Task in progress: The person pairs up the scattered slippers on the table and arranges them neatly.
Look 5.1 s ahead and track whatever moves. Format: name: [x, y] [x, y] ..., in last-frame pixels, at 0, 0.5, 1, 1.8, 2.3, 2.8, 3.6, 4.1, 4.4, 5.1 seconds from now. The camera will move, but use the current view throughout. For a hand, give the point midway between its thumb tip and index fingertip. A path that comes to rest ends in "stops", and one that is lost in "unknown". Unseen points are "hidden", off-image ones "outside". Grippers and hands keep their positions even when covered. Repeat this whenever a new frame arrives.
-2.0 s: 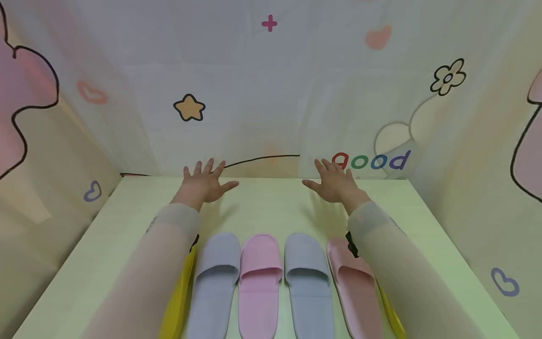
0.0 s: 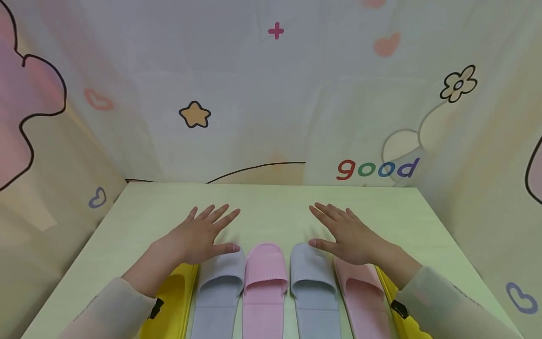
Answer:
lavender-gray slipper: [218, 295] [218, 295] [218, 295] [218, 295] [219, 293] [219, 291] [220, 287] [220, 283] stops
lavender-gray slipper: [315, 297] [315, 297] [315, 297] [315, 297] [314, 294] [313, 293] [314, 289] [313, 286] [313, 285] [312, 282]
left hand: [244, 224] [245, 247] [244, 266] [247, 297] [247, 301] [245, 301] [246, 296] [244, 293] stops
right hand: [310, 220] [310, 235] [305, 254] [300, 293] [299, 301] [299, 301] [300, 299] stops

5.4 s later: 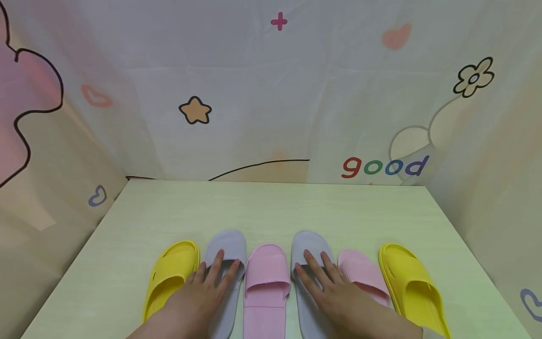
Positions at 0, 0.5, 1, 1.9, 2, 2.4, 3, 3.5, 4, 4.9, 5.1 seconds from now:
lavender-gray slipper: [223, 280] [224, 276] [226, 269] [228, 260] [228, 259] [229, 256] [230, 249] [232, 244] [233, 240] [236, 232] [237, 230]
lavender-gray slipper: [315, 282] [314, 279] [313, 276] [311, 268] [311, 267] [310, 262] [309, 256] [307, 250] [306, 245] [305, 236] [304, 235]
left hand: [241, 294] [236, 287] [235, 279] [238, 268] [238, 267] [238, 263] [239, 255] [240, 249] [243, 245] [245, 236] [244, 235]
right hand: [304, 298] [305, 294] [307, 288] [305, 278] [305, 277] [304, 271] [303, 264] [301, 257] [301, 252] [299, 243] [299, 241]

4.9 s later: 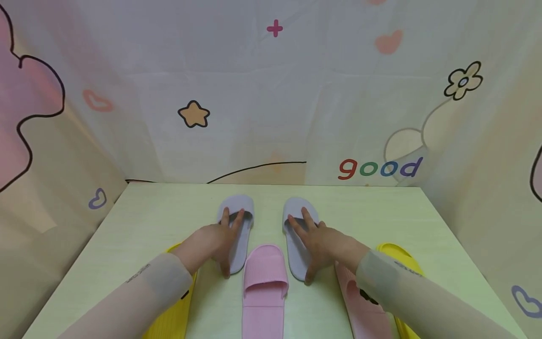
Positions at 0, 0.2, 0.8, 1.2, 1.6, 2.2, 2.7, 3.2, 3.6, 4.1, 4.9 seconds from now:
lavender-gray slipper: [235, 233] [235, 231] [236, 227] [237, 226] [238, 225] [239, 221] [241, 218] [243, 216] [245, 216] stops
lavender-gray slipper: [302, 236] [301, 235] [299, 230] [298, 226] [297, 224] [295, 221] [293, 218] [291, 218] [289, 217] stops
left hand: [243, 237] [243, 235] [245, 230] [246, 229] [245, 228] [248, 224] [250, 221] [253, 219] [254, 219] stops
right hand: [296, 243] [296, 241] [293, 234] [292, 230] [291, 228] [290, 225] [287, 223] [285, 222] [283, 222] stops

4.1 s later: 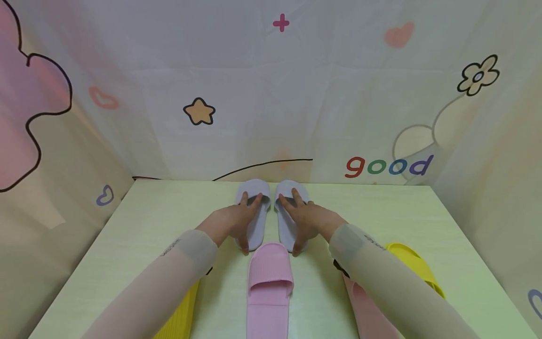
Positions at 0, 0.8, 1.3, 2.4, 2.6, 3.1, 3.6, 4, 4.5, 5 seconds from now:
left hand: [260, 218] [262, 218] [264, 217] [272, 233] [274, 239] [279, 253] [278, 260] [277, 266] [277, 267] [286, 268]
right hand: [287, 220] [285, 220] [286, 221] [303, 227] [309, 232] [326, 246] [336, 262] [344, 267] stops

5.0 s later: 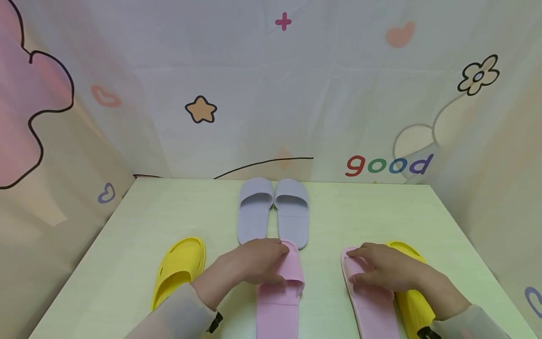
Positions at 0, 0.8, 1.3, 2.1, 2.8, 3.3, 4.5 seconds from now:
pink slipper: [279, 293] [304, 292] [317, 290] [327, 284] stops
left hand: [287, 266] [308, 266] [319, 265] [328, 260] [334, 257] [340, 259] [346, 294]
right hand: [345, 262] [347, 261] [348, 261] [350, 252] [350, 250] [351, 251] [356, 291]

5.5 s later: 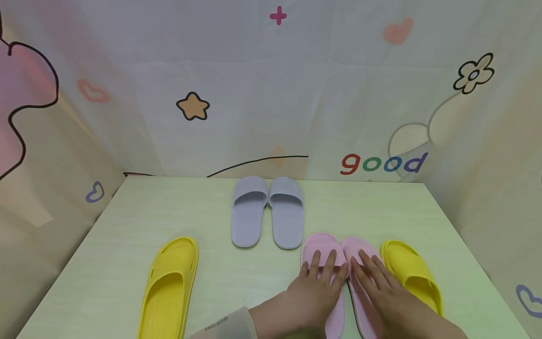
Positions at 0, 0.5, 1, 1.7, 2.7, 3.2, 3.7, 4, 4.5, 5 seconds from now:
pink slipper: [324, 283] [323, 279] hidden hidden [324, 256] [324, 250] [324, 244] [324, 241] [324, 235] [323, 231]
pink slipper: [368, 285] [369, 282] [368, 278] [367, 270] [365, 261] [365, 255] [365, 249] [365, 246] [363, 240] [363, 235]
right hand: [350, 292] [350, 292] [349, 289] [350, 278] [350, 266] [350, 258] [351, 253] [351, 251] [350, 245] [350, 240]

